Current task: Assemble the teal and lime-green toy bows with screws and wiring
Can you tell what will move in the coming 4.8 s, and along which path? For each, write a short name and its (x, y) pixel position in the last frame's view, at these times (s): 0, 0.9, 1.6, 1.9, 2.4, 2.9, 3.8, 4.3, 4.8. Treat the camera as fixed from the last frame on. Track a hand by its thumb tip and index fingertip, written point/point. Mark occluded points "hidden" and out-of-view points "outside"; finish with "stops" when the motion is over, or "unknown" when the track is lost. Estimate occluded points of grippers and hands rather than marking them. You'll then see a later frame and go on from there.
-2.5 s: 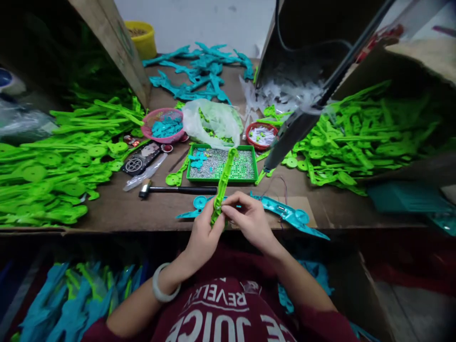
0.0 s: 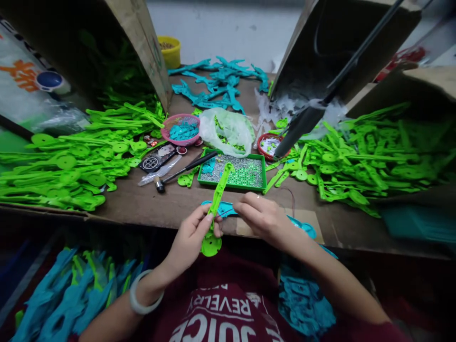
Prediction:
teal toy bow body: (227, 210) (227, 210) (227, 210) (227, 210) (261, 211) (261, 212) (263, 210) stops
lime-green bow limb base half: (218, 198) (234, 203) (231, 204) (231, 205) (205, 211) (178, 198) (201, 203) (199, 200) (199, 205)
left hand: (214, 215)/(222, 209) (227, 219)/(235, 218) (225, 220)/(231, 215) (227, 223)/(231, 216) (207, 194)/(214, 207) (167, 185)/(176, 187) (195, 190)/(198, 198) (202, 214)/(206, 204) (207, 224)/(211, 219)
right hand: (240, 212)/(232, 214) (233, 210)/(240, 213) (231, 215)/(230, 214) (233, 216)/(229, 216) (227, 205)/(222, 201) (214, 207)/(213, 208) (228, 217)/(229, 221) (229, 222)/(228, 226) (233, 215)/(234, 220)

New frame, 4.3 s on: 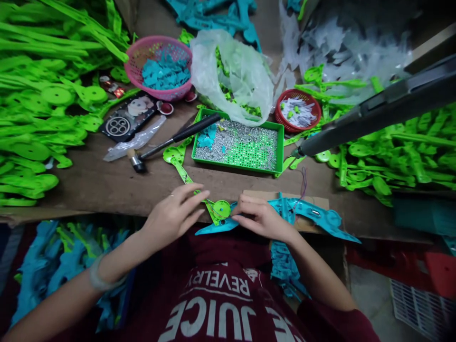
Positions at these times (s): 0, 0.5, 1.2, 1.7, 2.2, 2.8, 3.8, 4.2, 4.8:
teal toy bow body: (281, 206) (284, 206) (265, 211) (265, 211) (286, 207) (289, 211) (288, 215) (290, 213) (267, 214)
lime-green bow limb base half: (194, 188) (195, 192) (195, 196) (193, 195) (191, 192) (196, 191) (197, 187) (202, 192) (203, 193)
left hand: (199, 206)/(205, 193) (206, 215)/(211, 211) (202, 216)/(211, 211) (203, 218)/(211, 214) (212, 211)/(206, 217) (218, 212)/(222, 212) (217, 212)/(219, 214) (244, 224)/(241, 209) (241, 226)/(244, 214)
right hand: (234, 218)/(232, 220) (238, 206)/(239, 211) (165, 130)/(171, 132) (182, 170)/(185, 165) (234, 209)/(234, 210) (238, 213)/(238, 216) (240, 207)/(241, 210) (241, 209)/(240, 211) (255, 209)/(244, 209)

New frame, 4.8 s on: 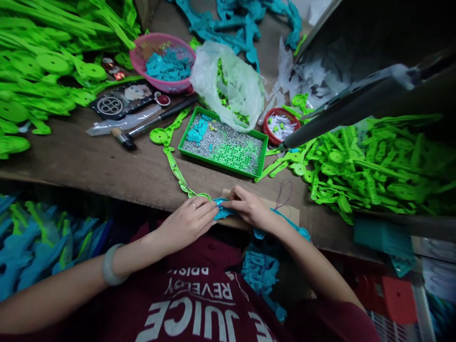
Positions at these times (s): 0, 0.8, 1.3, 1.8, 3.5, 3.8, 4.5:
teal toy bow body: (239, 210) (235, 207) (235, 207) (239, 209) hidden hidden (254, 217)
lime-green bow limb base half: (182, 182) (183, 181) (181, 180) (179, 179) (176, 171) stops
left hand: (214, 221)/(219, 210) (214, 218)/(212, 217) (213, 219)/(216, 214) (219, 216)/(224, 207) unknown
right hand: (230, 206)/(220, 206) (235, 208)/(226, 203) (240, 208)/(228, 203) (245, 211)/(240, 209) (374, 81)/(369, 82) (332, 76)/(340, 76) unknown

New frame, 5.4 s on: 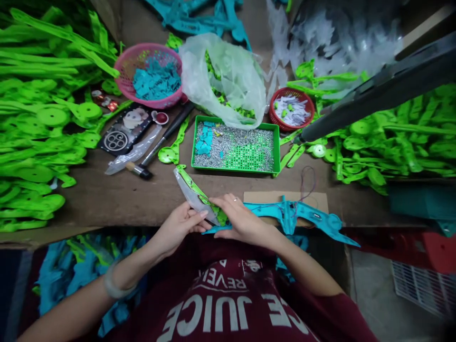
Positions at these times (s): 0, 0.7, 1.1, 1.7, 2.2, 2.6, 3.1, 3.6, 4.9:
teal toy bow body: (285, 212) (289, 213) (216, 218) (216, 218) (216, 218) (216, 218) (255, 234) (257, 221) (242, 222)
lime-green bow limb base half: (201, 194) (200, 196) (158, 208) (158, 208) (158, 208) (158, 208) (158, 208) hidden hidden
lime-green bow limb cover half: hidden hidden hidden outside (130, 191) (205, 191) (190, 185) (199, 199) (192, 196)
translucent plastic blade insert: (194, 199) (197, 205) (176, 206) (176, 206) (176, 206) (176, 206) (176, 206) (179, 192) (186, 194)
left hand: (211, 212)/(207, 208) (190, 173)/(179, 184) (168, 200)/(171, 211) (153, 206)/(162, 209) (169, 205)/(174, 205) (216, 217)/(209, 232) (214, 211)/(213, 219) (189, 216)/(199, 212) (204, 223)/(216, 218)
right hand: (215, 236)/(208, 202) (217, 231)/(203, 209) (207, 197)/(185, 174) outside (164, 226)/(156, 193) (215, 231)/(210, 212) (215, 227)/(209, 205) (223, 228)/(219, 210) (220, 183)/(224, 209)

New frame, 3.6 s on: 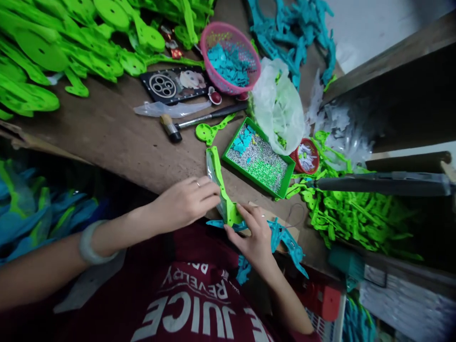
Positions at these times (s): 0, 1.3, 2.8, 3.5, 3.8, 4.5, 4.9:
teal toy bow body: (272, 229) (271, 225) (283, 228) (276, 243) (249, 225) stops
lime-green bow limb cover half: (222, 187) (219, 182) (224, 185) (225, 187) (226, 186) (221, 186) (217, 205)
translucent plastic blade insert: (212, 171) (211, 176) (215, 179) (217, 180) (217, 178) (215, 184) (208, 201)
left hand: (210, 198)/(217, 199) (218, 211)/(229, 212) (221, 213)/(228, 214) (219, 211)/(227, 212) (218, 212)/(225, 212) (225, 234)/(231, 220) (223, 244)/(227, 232)
right hand: (228, 223)/(234, 206) (265, 183)/(246, 206) (231, 225)/(233, 206) (235, 227)/(234, 206) (278, 192)/(260, 212) (272, 140)/(258, 175) (193, 134)/(205, 165)

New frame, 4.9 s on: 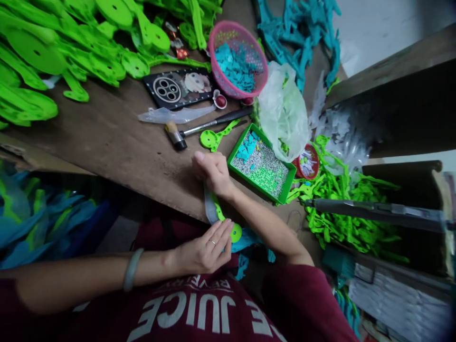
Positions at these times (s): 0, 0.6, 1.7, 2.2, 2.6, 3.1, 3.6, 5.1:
teal toy bow body: (249, 237) (281, 247) (284, 231) (268, 235) (268, 235) (281, 233) stops
lime-green bow limb cover half: (220, 214) (225, 203) (240, 208) (238, 215) (239, 219) (237, 211) stops
translucent plastic blade insert: (211, 209) (216, 200) (233, 208) (230, 214) (229, 215) (230, 211) (228, 212) (229, 207)
grey electric screwdriver: (378, 216) (378, 216) (341, 167) (321, 176) (330, 177) (339, 178) (346, 181) (335, 187)
left hand: (227, 253)/(230, 241) (225, 245)/(238, 235) (247, 249)/(256, 234) (247, 252)/(255, 239) (245, 253)/(254, 239) (244, 253)/(255, 239) (242, 246)/(252, 239) (242, 242)/(252, 236)

